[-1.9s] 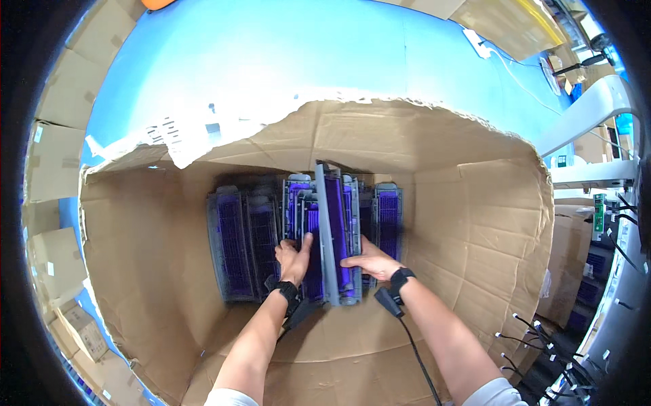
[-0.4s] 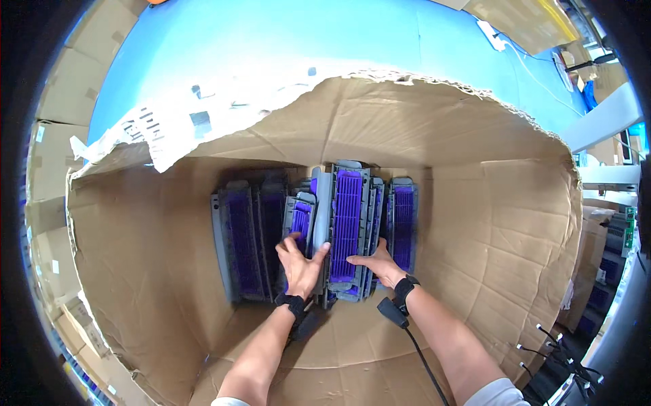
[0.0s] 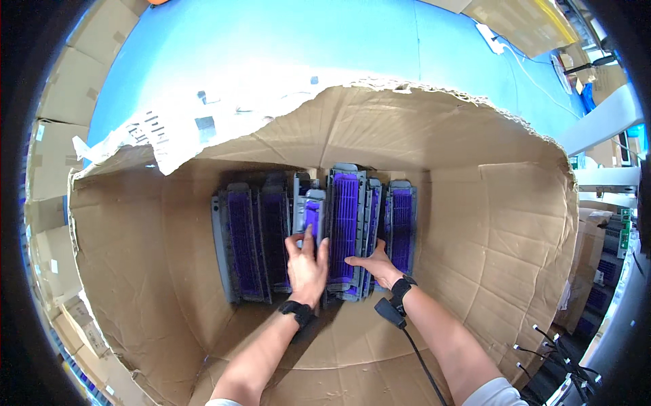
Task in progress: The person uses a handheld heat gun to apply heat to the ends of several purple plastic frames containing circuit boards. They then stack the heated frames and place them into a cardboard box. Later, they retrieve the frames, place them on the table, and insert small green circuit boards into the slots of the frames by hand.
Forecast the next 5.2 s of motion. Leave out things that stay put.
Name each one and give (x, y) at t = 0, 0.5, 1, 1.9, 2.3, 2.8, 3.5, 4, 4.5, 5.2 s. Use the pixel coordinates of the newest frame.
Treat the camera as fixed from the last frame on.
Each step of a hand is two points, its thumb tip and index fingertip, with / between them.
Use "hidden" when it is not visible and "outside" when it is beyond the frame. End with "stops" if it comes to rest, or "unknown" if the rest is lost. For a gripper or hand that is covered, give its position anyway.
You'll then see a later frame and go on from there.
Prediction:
purple and gray louver frame: (345, 227) (341, 188) (340, 185) (372, 317) outside hidden hidden hidden hidden hidden
purple and gray louver frame: (310, 239) (339, 246) (343, 247) (313, 312) hidden hidden hidden hidden hidden hidden
left hand: (325, 242)/(308, 227) (328, 254)/(294, 236) (338, 257)/(304, 244) (318, 302)/(329, 297) unknown
right hand: (345, 260)/(372, 240) (345, 261)/(371, 240) (344, 262)/(366, 241) (342, 306)/(343, 285) outside unknown

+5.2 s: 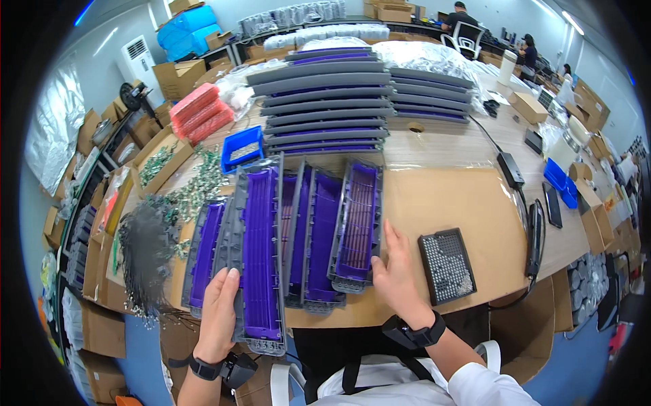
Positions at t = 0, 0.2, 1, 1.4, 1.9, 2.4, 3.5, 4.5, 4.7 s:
purple and gray louver frame: (288, 218) (288, 218) (288, 218) (288, 218) (288, 218) (277, 234) (283, 233) stops
purple and gray louver frame: (299, 231) (299, 231) (299, 231) (299, 231) (329, 232) stops
purple and gray louver frame: (322, 239) (322, 239) (322, 239) (322, 239) (359, 233) (368, 237) (374, 233) stops
purple and gray louver frame: (358, 223) (370, 226) (370, 226) (370, 226) (400, 220) (409, 223) (419, 221) stops
purple and gray louver frame: (260, 254) (271, 260) (438, 235) (435, 231) (435, 231) (435, 231) (453, 217) stops
left hand: (233, 271)/(248, 275) (236, 283)/(250, 282) (427, 253)/(421, 251) (332, 286)/(333, 263) (313, 278)/(305, 260) (303, 290)/(301, 266) (253, 285)/(237, 273) (173, 250)/(163, 228) (185, 229)/(188, 202)
right hand: (377, 260)/(386, 222) (403, 279)/(416, 237) (478, 259)/(485, 228) (379, 298)/(362, 270) (365, 311)/(367, 260) (383, 302)/(379, 258) (430, 288)/(434, 257) (441, 269)/(441, 255) (444, 272)/(443, 261)

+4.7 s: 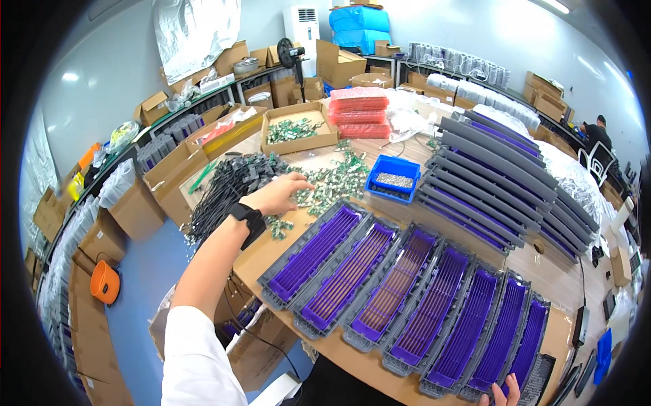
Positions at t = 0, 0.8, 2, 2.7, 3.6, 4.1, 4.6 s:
left hand: (293, 210)/(312, 189) (303, 204)/(315, 197) (287, 253)/(314, 243) (340, 297)/(365, 282) (415, 342)/(444, 329) (267, 230)/(279, 218) (270, 230)/(285, 221)
right hand: (491, 392)/(498, 383) (492, 391)/(498, 383) (486, 405)/(492, 397) outside outside outside outside

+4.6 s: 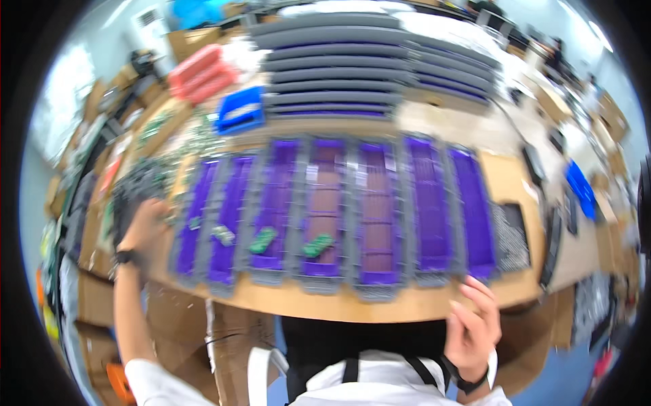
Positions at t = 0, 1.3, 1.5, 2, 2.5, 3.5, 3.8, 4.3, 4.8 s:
small green circuit board: hidden hidden hidden (419, 230) (474, 259) (473, 291) (475, 287) stops
left hand: (162, 229)/(170, 212) (225, 245)/(228, 233) (339, 263)/(352, 251) (406, 257)/(422, 236) (455, 260)/(475, 248) (460, 293)/(459, 272) (457, 301)/(464, 281) (462, 297)/(465, 287) (462, 300)/(465, 288)
right hand: (455, 314)/(450, 306) (499, 292)/(505, 281) (506, 292)/(514, 280) (521, 290)/(529, 279) (519, 291)/(527, 278) (482, 299)/(483, 293) (487, 299)/(484, 288) (484, 298)/(480, 287) (482, 300)/(482, 286)

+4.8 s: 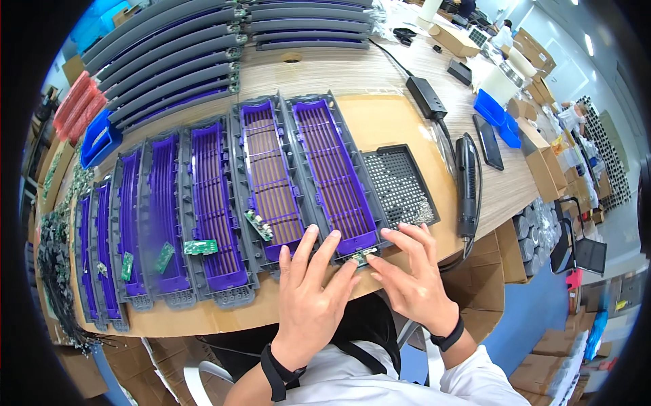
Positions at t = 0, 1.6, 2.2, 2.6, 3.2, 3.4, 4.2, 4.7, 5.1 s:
small green circuit board: (258, 225) (257, 228) (260, 231) (263, 228) (274, 291) (288, 289) (295, 267) (290, 268) (295, 265)
left hand: (352, 281)/(351, 266) outside outside (218, 321)/(216, 308) (277, 300)/(275, 279) (289, 304)/(282, 278) (286, 284)/(284, 272) (270, 293)/(268, 276) (201, 269)/(193, 249)
right hand: (382, 275)/(375, 260) (269, 257)/(269, 240) (276, 255)/(273, 241) (272, 244)/(275, 232) (299, 299)/(289, 283) (315, 294)/(307, 283) (324, 277)/(311, 264) (314, 286)/(306, 268) (276, 284)/(263, 270)

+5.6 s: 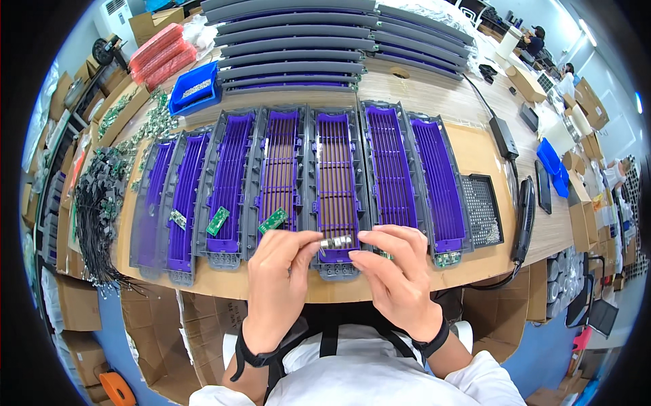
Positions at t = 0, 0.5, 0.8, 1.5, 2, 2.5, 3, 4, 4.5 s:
small green circuit board: (336, 243) (339, 274) (340, 272) (339, 268) (339, 268) (339, 268) (339, 268) (339, 268) hidden
left hand: (311, 247)/(315, 237) (319, 285)/(314, 260) (324, 284)/(326, 273) (254, 293)/(249, 283) (219, 332)/(217, 326) (213, 354)/(217, 360) (229, 374)/(233, 365) (289, 348)/(291, 346) (250, 260)/(246, 243)
right hand: (364, 268)/(356, 258) (367, 284)/(359, 276) (363, 283)/(355, 274) (361, 305)/(353, 295) (348, 338)/(344, 334) (358, 333)/(349, 327) (361, 336)/(351, 329) (354, 291)/(341, 269) (294, 227)/(289, 210)

